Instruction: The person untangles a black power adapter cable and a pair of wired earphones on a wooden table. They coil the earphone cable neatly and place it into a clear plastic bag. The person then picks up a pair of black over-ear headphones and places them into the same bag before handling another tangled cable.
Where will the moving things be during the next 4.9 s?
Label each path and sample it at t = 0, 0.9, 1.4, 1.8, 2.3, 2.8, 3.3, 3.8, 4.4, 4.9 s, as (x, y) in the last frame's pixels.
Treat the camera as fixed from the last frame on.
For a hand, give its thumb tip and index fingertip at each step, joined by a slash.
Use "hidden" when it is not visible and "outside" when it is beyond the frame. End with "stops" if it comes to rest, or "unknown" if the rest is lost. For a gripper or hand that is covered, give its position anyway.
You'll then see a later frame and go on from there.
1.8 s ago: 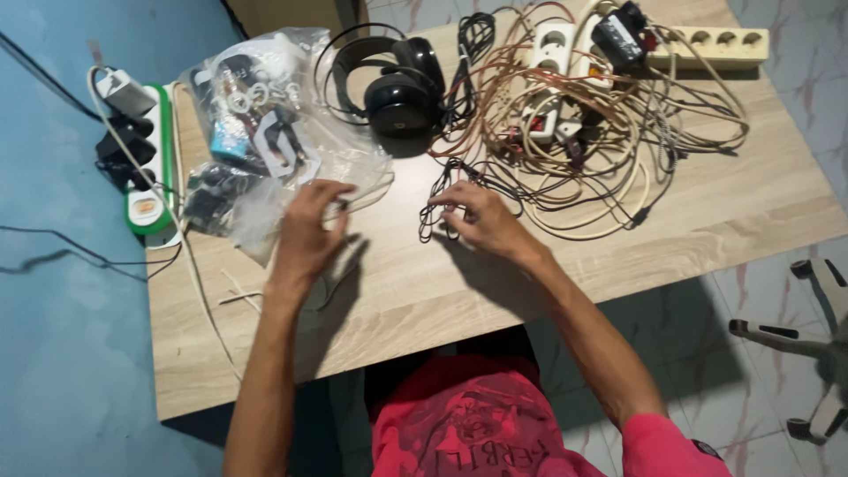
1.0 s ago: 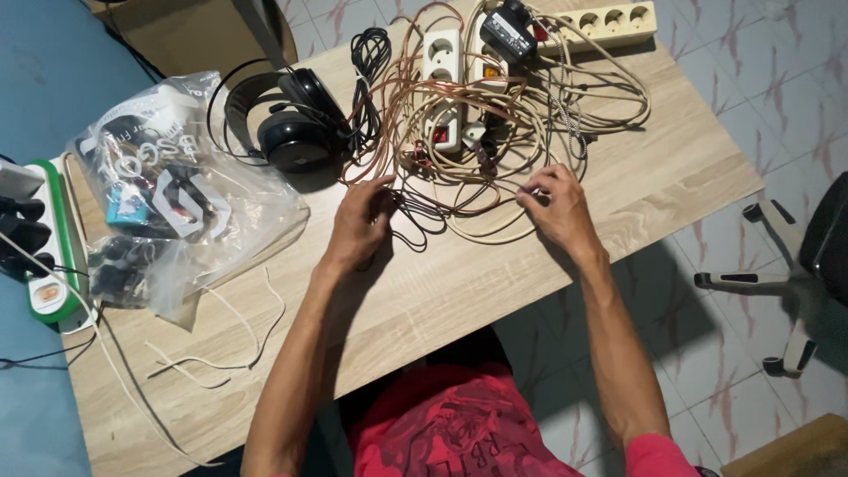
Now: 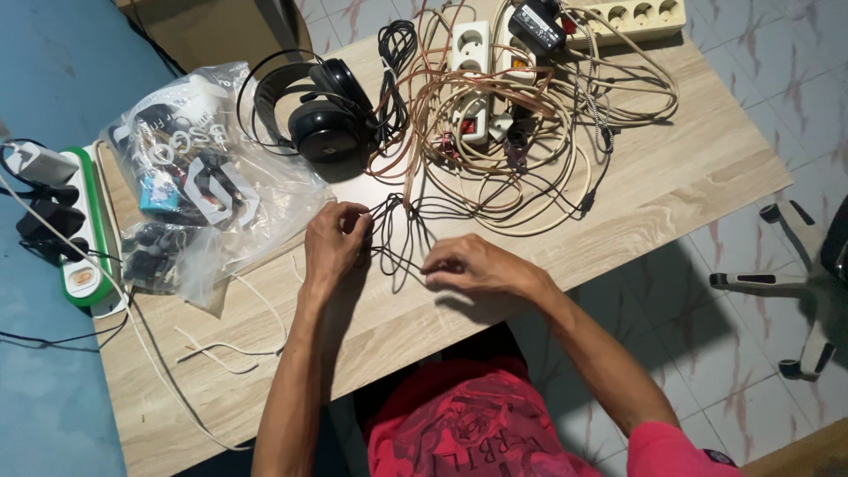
black power adapter with cable: (537, 28) (532, 35) outside (692, 36) (348, 277) (336, 303) (322, 304) (319, 314) (320, 315) (342, 306)
left hand: (367, 216)/(364, 211) (442, 185)/(417, 135) (427, 177)/(418, 143) (413, 179)/(411, 146) (347, 274)/(326, 249) (335, 294)/(304, 274) (389, 279)/(368, 247) (423, 275)/(428, 275) (441, 274)/(437, 243) (300, 232)/(310, 261)
right hand: (430, 283)/(424, 270) (529, 64)/(557, 36) outside (741, 52)/(700, 28) (418, 268)/(416, 249) (457, 256)/(461, 247) (449, 264)/(452, 252) (547, 174)/(545, 166) (483, 219)/(488, 213) (511, 178)/(505, 171)

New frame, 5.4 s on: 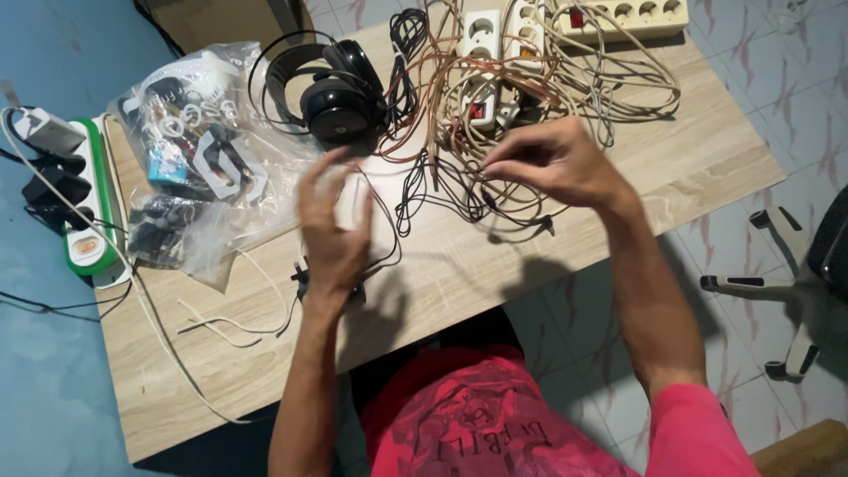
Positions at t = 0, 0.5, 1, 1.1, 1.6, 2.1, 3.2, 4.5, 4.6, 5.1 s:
black power adapter with cable: (325, 288) (332, 288) (331, 291) (333, 290) (328, 292) (332, 291) (332, 292) (330, 290) (334, 294) (341, 293)
left hand: (371, 191)/(360, 164) (363, 167)/(371, 205) (281, 193)/(291, 202) (314, 203)/(310, 186) (436, 172)/(435, 195) (303, 171)/(310, 191) (288, 170)/(299, 182) (293, 177)/(270, 156) (344, 165)/(309, 116) (345, 139)/(356, 183)
right hand: (495, 173)/(489, 167) (467, 174)/(463, 170) (522, 146)/(518, 140) (518, 145)/(514, 139) (468, 169)/(466, 162) (523, 124)/(521, 119) (564, 106)/(558, 110) (497, 126)/(492, 129) (472, 136)/(469, 138) (463, 150)/(462, 155)

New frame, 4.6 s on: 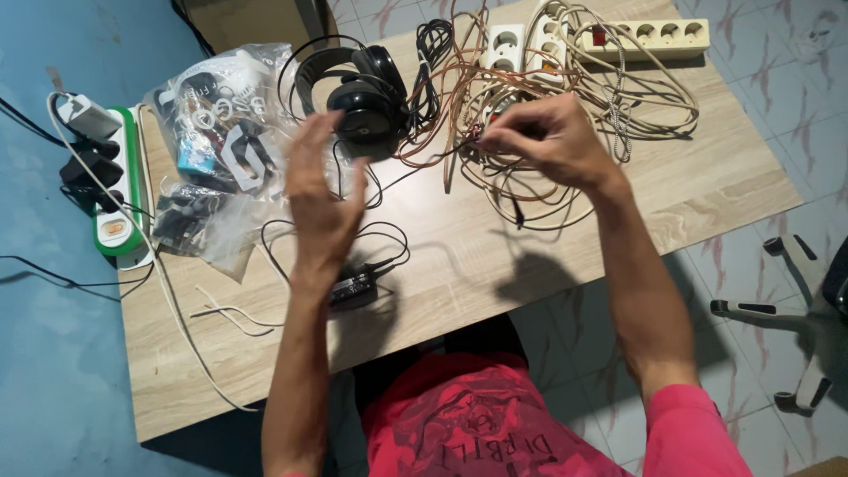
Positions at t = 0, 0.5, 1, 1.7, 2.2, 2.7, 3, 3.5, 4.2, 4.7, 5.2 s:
left hand: (365, 162)/(336, 113) (368, 136)/(376, 179) (260, 141)/(281, 181) (425, 189)/(415, 150) (310, 145)/(304, 143) (312, 147)/(305, 140) (395, 179)/(401, 181) (431, 171)/(425, 176) (552, 230)/(547, 223) (566, 250)/(549, 255) (574, 241)/(564, 243)
right hand: (490, 140)/(487, 142) (480, 154)/(479, 158) (474, 175)/(476, 172) (454, 177)/(455, 171) (525, 174)/(518, 168) (575, 148)/(571, 144) (685, 91)/(692, 91) (632, 164)/(644, 155) (593, 207)/(604, 196) (729, 171)/(735, 150) (742, 160)/(726, 155)

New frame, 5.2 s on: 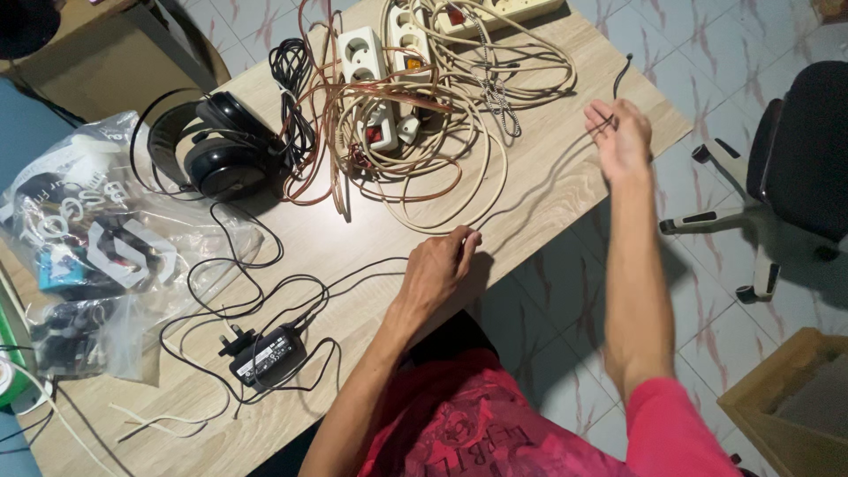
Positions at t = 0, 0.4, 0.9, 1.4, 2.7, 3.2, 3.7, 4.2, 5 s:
black power adapter with cable: (266, 356) (269, 359) (267, 360) (269, 352) (270, 350) (345, 283) (355, 255) (352, 251) (380, 266)
left hand: (477, 237)/(472, 239) (472, 211)/(472, 209) (460, 221)/(461, 212) (439, 227)/(443, 238) (431, 241)/(432, 253) (423, 240)/(424, 249) (407, 242)/(404, 248) (394, 245)/(392, 251) (367, 239)/(364, 240)
right hand: (623, 100)/(609, 98) (501, 194)/(478, 208) (476, 188)/(464, 206) (515, 163)/(502, 157) (502, 153)/(486, 152) (538, 129)/(516, 134) (544, 129)/(526, 136) (510, 136)/(495, 152) (415, 196)/(398, 206)

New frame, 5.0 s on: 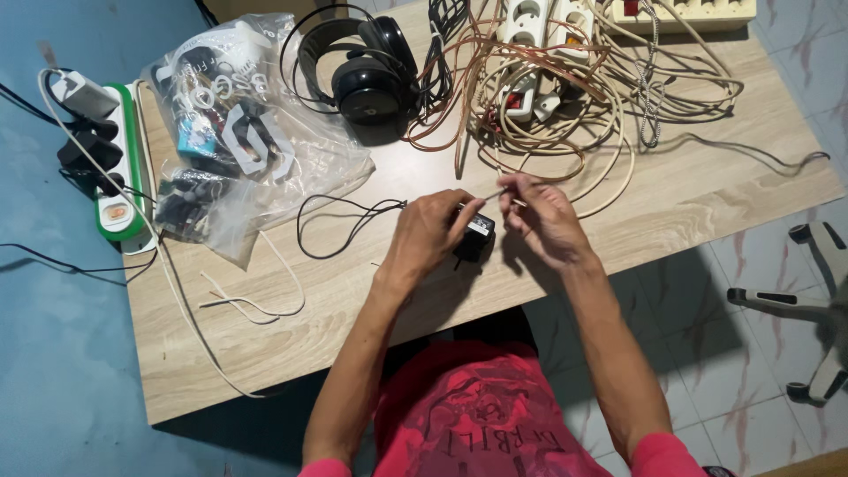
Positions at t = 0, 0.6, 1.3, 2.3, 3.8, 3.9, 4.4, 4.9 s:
black power adapter with cable: (474, 236) (473, 237) (466, 233) (457, 233) (483, 231) (487, 233) (454, 241) (416, 243)
left hand: (478, 205)/(471, 205) (443, 183)/(440, 185) (437, 184)/(430, 184) (449, 227)/(436, 177) (489, 217)/(499, 213) (484, 236)/(499, 227) (423, 221)/(418, 192) (426, 252)/(411, 233)
right hand: (531, 178)/(509, 183) (570, 146)/(541, 145) (604, 134)/(567, 120) (512, 164)/(499, 189) (627, 136)/(595, 154) (630, 139)/(596, 157) (647, 139)/(614, 155) (668, 146)/(632, 149)

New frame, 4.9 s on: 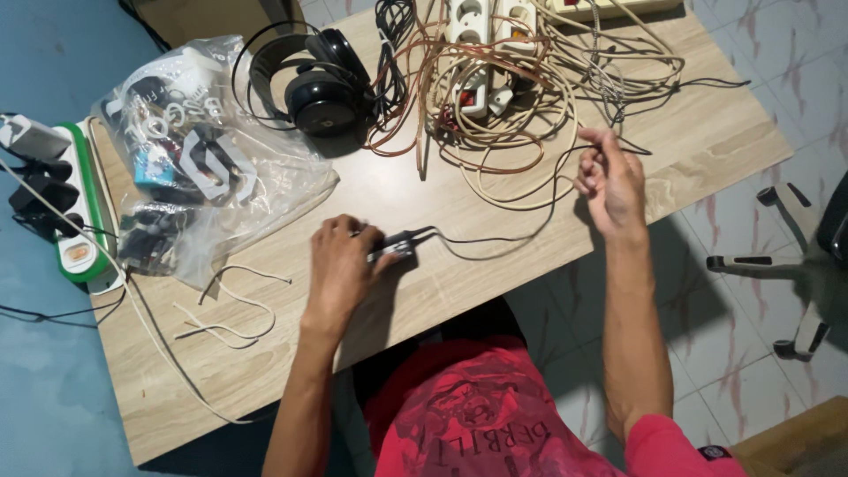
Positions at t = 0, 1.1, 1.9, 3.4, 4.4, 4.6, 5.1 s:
black power adapter with cable: (386, 249) (353, 259) (361, 256) (370, 251) stops
left hand: (396, 257)/(379, 240) (600, 260)/(608, 232) (639, 178)/(640, 176) (588, 216)/(586, 226) (618, 185)/(611, 200) (617, 191)/(612, 199) (618, 211)/(618, 219)
right hand: (615, 130)/(584, 136) (749, 157)/(711, 155) (661, 188)/(657, 183) (688, 125)/(676, 116) (628, 158)/(615, 141) (623, 163)/(597, 155) (733, 111)/(724, 93)

